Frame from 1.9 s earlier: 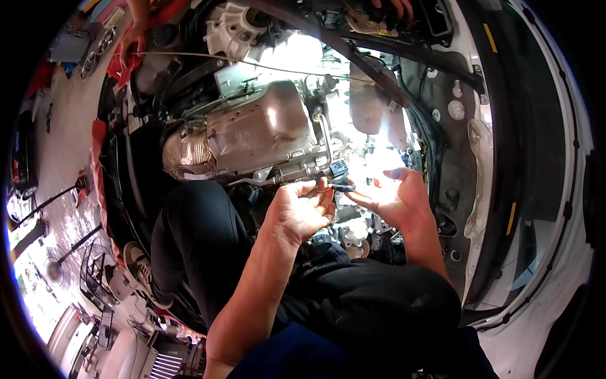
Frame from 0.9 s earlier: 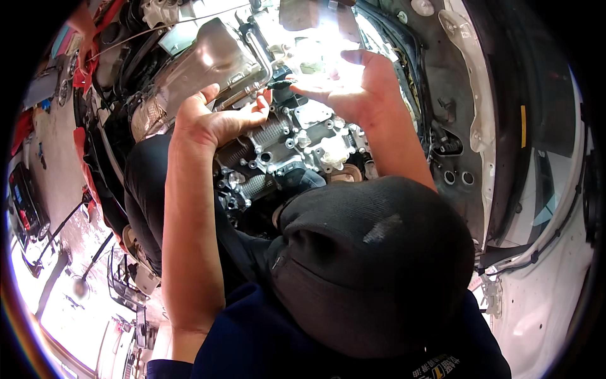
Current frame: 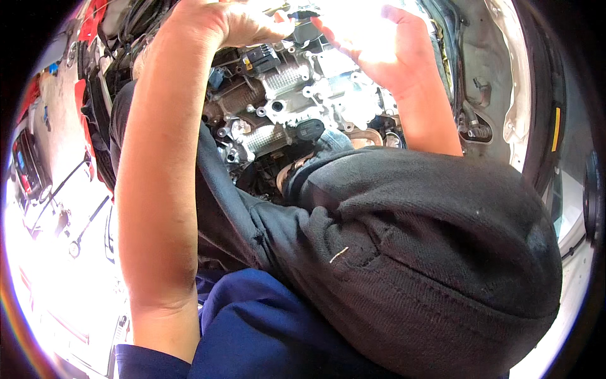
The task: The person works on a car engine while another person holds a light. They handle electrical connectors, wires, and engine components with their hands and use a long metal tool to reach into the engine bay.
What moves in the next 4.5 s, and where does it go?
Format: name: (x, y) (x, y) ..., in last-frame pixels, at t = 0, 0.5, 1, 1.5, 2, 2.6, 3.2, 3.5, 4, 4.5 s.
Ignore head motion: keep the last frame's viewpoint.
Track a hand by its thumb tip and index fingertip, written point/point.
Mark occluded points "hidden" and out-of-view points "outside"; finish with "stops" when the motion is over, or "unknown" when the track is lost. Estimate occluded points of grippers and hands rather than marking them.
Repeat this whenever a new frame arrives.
wire loop with black grip: (303, 15) (323, 51) (351, 95) (348, 90) (346, 88) (350, 86) (354, 83) (355, 82) (335, 84) (321, 81)
left hand: outside/(272, 12) (262, 42)/(278, 50) (312, 77)/(319, 80) (309, 81)/(317, 83) (323, 83)/(331, 84) (318, 86)/(332, 79) (305, 75)/(325, 77) (310, 76)/(320, 70) (301, 81)/(296, 86) (307, 34)/(296, 30)
right hand: (376, 8)/outside (370, 32)/(348, 26) (361, 68)/(360, 69) (358, 60)/(368, 51) (366, 38)/(363, 28) (369, 66)/(341, 46) (331, 49)/(365, 36) (363, 54)/(356, 56) (342, 56)/(342, 58) (340, 58)/(328, 55)

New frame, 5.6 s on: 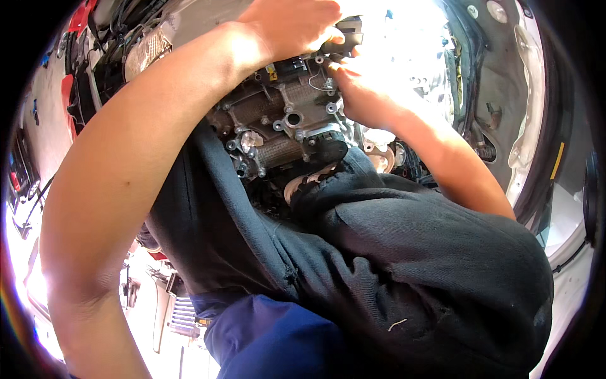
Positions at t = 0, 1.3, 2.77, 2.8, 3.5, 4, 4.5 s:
wire loop with black grip: (336, 60) (367, 80) (341, 58) (366, 60) (328, 72) (343, 66) (355, 65)
left hand: (329, 33)/(322, 14) (317, 74)/(321, 70) (329, 42)/(351, 31) (341, 38)/(366, 29) (298, 62)/(301, 52) (368, 39)/(345, 6) (364, 36)/outside
right hand: (353, 93)/(328, 68) (373, 76)/(357, 49) (373, 51)/(381, 52) (381, 51)/(388, 53) (337, 86)/(336, 75) (334, 98)/(338, 96) (347, 94)/(351, 97)

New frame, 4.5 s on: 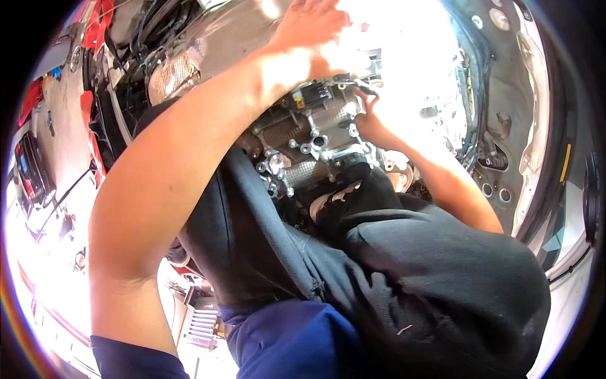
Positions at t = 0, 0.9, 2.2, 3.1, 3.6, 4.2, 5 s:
wire loop with black grip: (365, 88) (373, 85) (363, 80) (368, 106) (372, 110) (382, 118) (378, 99)
left hand: (371, 62)/(374, 10) (371, 49)/outside (326, 96)/(330, 70) (334, 110)/(331, 103) (345, 139)/(355, 114) (367, 135)/(364, 121) (365, 114)/(357, 112)
right hand: (359, 114)/(362, 117) (373, 107)/(363, 89) (372, 115)/(361, 93) (389, 96)/(380, 95) (404, 100)/(393, 102) (410, 95)/(401, 101) (420, 86)/(409, 89)

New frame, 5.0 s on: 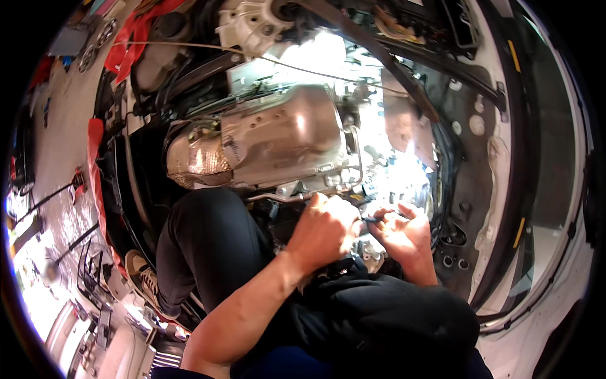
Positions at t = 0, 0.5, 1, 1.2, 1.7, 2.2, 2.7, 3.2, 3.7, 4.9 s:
wire loop with black grip: (370, 221) (386, 225) (376, 234) (385, 222) (388, 227) (379, 226) (390, 227) (376, 221) (362, 222) (362, 222)
long metal slide hammer with hook: hidden hidden (486, 141) (486, 141) (486, 141) (486, 141) (486, 141) (509, 132) (522, 168) (534, 210)
left hand: (358, 228)/(352, 224) (352, 201)/(349, 195) (345, 208)/(345, 199) (349, 201)/(351, 195) (345, 202)/(347, 196) (336, 200)/(336, 195) (345, 200)/(346, 194) (339, 189)/(339, 183) (326, 162)/(326, 152) (265, 123)/(261, 118)
right hand: (400, 202)/(392, 206) (423, 180)/(398, 174) (427, 183)/(395, 175) (422, 181)/(399, 188) (421, 184)/(398, 189) (415, 180)/(393, 190) (427, 181)/(398, 179) (447, 192)/(442, 178) (390, 202)/(395, 175) (462, 182)/(468, 154)

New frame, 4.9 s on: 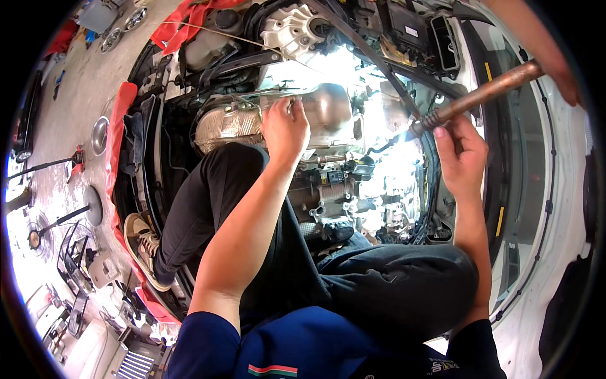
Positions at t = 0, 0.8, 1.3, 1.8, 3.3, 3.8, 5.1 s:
wire loop with black grip: (365, 159) (365, 159) (365, 159) (365, 159) hidden hidden (352, 154)
long metal slide hammer with hook: (464, 102) (477, 97) (464, 108) (472, 102) (445, 128) (438, 102) (236, 86)
left hand: (297, 101)/(292, 99) (303, 115)/(298, 107) (308, 114)/(304, 107) (315, 114)/(313, 106) (388, 173)/(382, 153) (402, 144)/(388, 151) (354, 160)/(342, 146)
right hand: (434, 128)/(435, 114) (442, 119)/(445, 96) (436, 124)/(441, 97) (444, 119)/(446, 98) (362, 181)/(379, 161) (361, 174)/(371, 165) (366, 190)/(366, 174)

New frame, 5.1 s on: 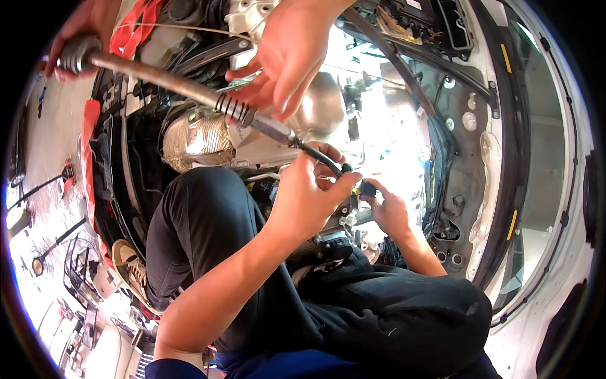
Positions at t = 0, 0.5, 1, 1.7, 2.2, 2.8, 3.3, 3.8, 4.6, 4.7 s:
wire loop with black grip: (347, 171) (343, 202) (310, 194) (339, 204) (343, 211) (372, 220) (370, 216) (366, 207) (351, 222) (349, 223)
long metal slide hammer with hook: (194, 91) outside outside outside outside outside hidden hidden hidden hidden
black ignition coil with yellow label: (365, 189) (359, 184) (352, 179) (357, 188) hidden hidden hidden hidden (368, 185) (370, 185)
left hand: (350, 178)/(335, 158) (361, 195)/(352, 184) (319, 191)/(313, 182) (342, 207)/(342, 198) (356, 211)/(356, 210) (381, 225)/(378, 216) (381, 223)/(379, 214) (375, 208)/(374, 201) (355, 219)/(360, 224) (350, 218)/(355, 223)
right hand: (366, 199)/(366, 179) (364, 197)/(355, 179) (368, 194)/(358, 179) (370, 203)/(358, 186) (356, 188)/(350, 176) (376, 198)/(360, 174) (366, 196)/(363, 185) (369, 192)/(362, 184) (368, 197)/(370, 176) (372, 198)/(377, 178)

